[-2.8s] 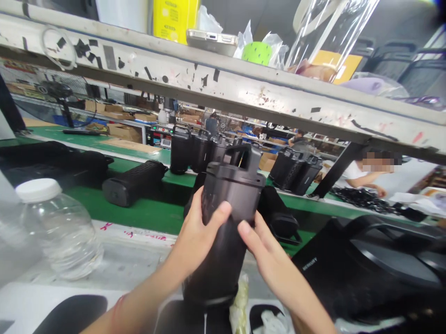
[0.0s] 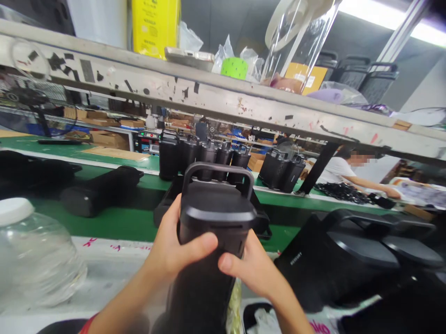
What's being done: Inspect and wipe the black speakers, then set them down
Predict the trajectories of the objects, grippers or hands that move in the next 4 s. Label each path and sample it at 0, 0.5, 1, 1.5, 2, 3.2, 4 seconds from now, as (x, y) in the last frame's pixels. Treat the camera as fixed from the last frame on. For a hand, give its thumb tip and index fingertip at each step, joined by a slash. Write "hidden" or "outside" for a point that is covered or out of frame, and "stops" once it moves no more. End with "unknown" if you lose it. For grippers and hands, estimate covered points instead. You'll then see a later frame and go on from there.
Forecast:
black speaker with handle: (208, 255) (197, 270) (206, 281) (208, 276) (213, 294) (221, 274) (227, 284)
white wiping cloth: (266, 323) (266, 323) outside (285, 227) (253, 234) hidden (270, 206)
left hand: (220, 233)/(210, 200) (212, 212)/(205, 212) (227, 246)/(228, 216) (234, 253)/(231, 215) (245, 267)/(236, 218) (240, 249)/(224, 216) (251, 266)/(238, 219)
right hand: (217, 255)/(212, 202) (233, 291)/(240, 270) outside/(263, 326) (266, 226)/(268, 234) (232, 250)/(237, 218) unknown

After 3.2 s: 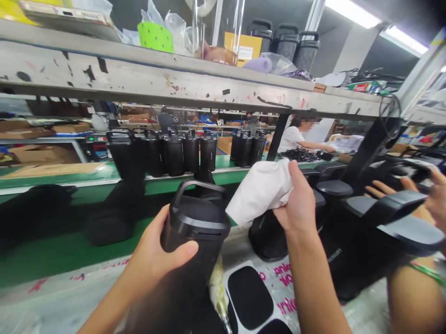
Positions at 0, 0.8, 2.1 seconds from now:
black speaker with handle: (185, 269) (188, 277) (172, 267)
white wiping cloth: hidden (211, 191) (235, 278)
left hand: (197, 239)/(186, 210) (207, 252)/(198, 209) (171, 246)/(178, 193)

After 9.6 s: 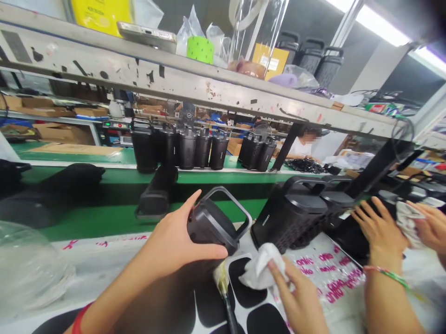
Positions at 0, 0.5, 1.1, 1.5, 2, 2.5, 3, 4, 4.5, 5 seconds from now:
black speaker with handle: (192, 267) (197, 275) (209, 280) (223, 276) (228, 274) (221, 271) (213, 268) (221, 270) (224, 269) (227, 276)
white wiping cloth: (265, 267) (228, 228) (237, 238) (245, 236) (265, 244) (261, 254) (266, 251) (255, 208) (274, 294) (274, 294)
left hand: (221, 247)/(198, 190) (233, 261)/(218, 212) (232, 276)/(217, 211) (241, 277)/(226, 208) (250, 280)/(235, 210) (247, 279)/(227, 207) (237, 247)/(216, 198) (234, 278)/(233, 208) (231, 281)/(230, 208) (232, 286)/(232, 210)
right hand: (267, 264)/(262, 253) (231, 245)/(218, 212) (213, 268)/(227, 216) (201, 299)/(225, 218) (246, 252)/(248, 222) (259, 279)/(240, 247) (256, 263)/(246, 249) (260, 204)/(242, 193) (294, 258)/(285, 233) (274, 231)/(264, 222)

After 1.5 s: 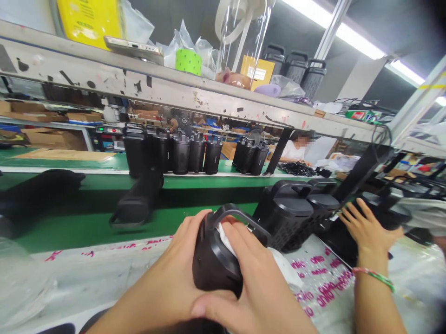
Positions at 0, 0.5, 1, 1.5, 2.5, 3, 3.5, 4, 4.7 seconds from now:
black speaker with handle: (208, 283) (210, 281) (205, 279) (201, 276) (204, 279) (202, 280) (206, 289) (205, 276) (212, 277)
white wiping cloth: (230, 241) (248, 248) (243, 259) (251, 256) (238, 213) (261, 300) stops
left hand: (226, 283)/(214, 213) (235, 286)/(223, 215) (231, 285)/(216, 212) (224, 253)/(205, 203) (218, 284)/(221, 213) (214, 288)/(218, 213) (215, 292)/(220, 215) (227, 282)/(208, 208) (235, 279)/(207, 208)
right hand: (183, 308)/(212, 224) (227, 257)/(234, 227) (238, 284)/(222, 253) (243, 268)/(232, 254) (243, 209)/(228, 198) (279, 262)/(270, 237) (257, 235)/(249, 226) (244, 272)/(248, 231) (224, 263)/(218, 228)

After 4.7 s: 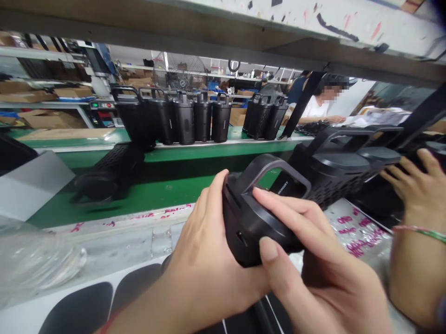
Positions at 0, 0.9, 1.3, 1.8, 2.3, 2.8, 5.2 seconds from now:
black speaker with handle: (240, 246) (243, 246) (247, 246) (177, 262) (165, 244) (172, 237) (172, 237)
white wiping cloth: (296, 264) (296, 264) (296, 264) (283, 248) (322, 283) (288, 292) (285, 290)
left hand: (279, 252)/(228, 171) (283, 249)/(233, 171) (282, 246)/(237, 171) (232, 203)/(220, 186) (206, 196)/(196, 202) (40, 237)/outside (173, 235)/(154, 201)
right hand: (266, 236)/(256, 191) (271, 239)/(256, 194) (279, 224)/(261, 191) (283, 261)/(280, 248) (337, 257)/(317, 253) (297, 265)/(288, 262) (273, 270)/(269, 263)

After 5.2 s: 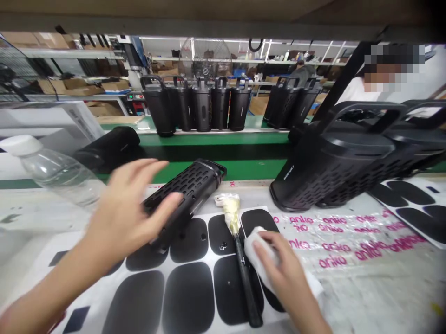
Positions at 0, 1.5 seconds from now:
black speaker with handle: (178, 199) (172, 249)
white wiping cloth: (268, 260) (254, 250)
left hand: (171, 191)/(160, 166) (183, 254)/(220, 226)
right hand: (260, 242)/(260, 238) (244, 225)/(249, 237)

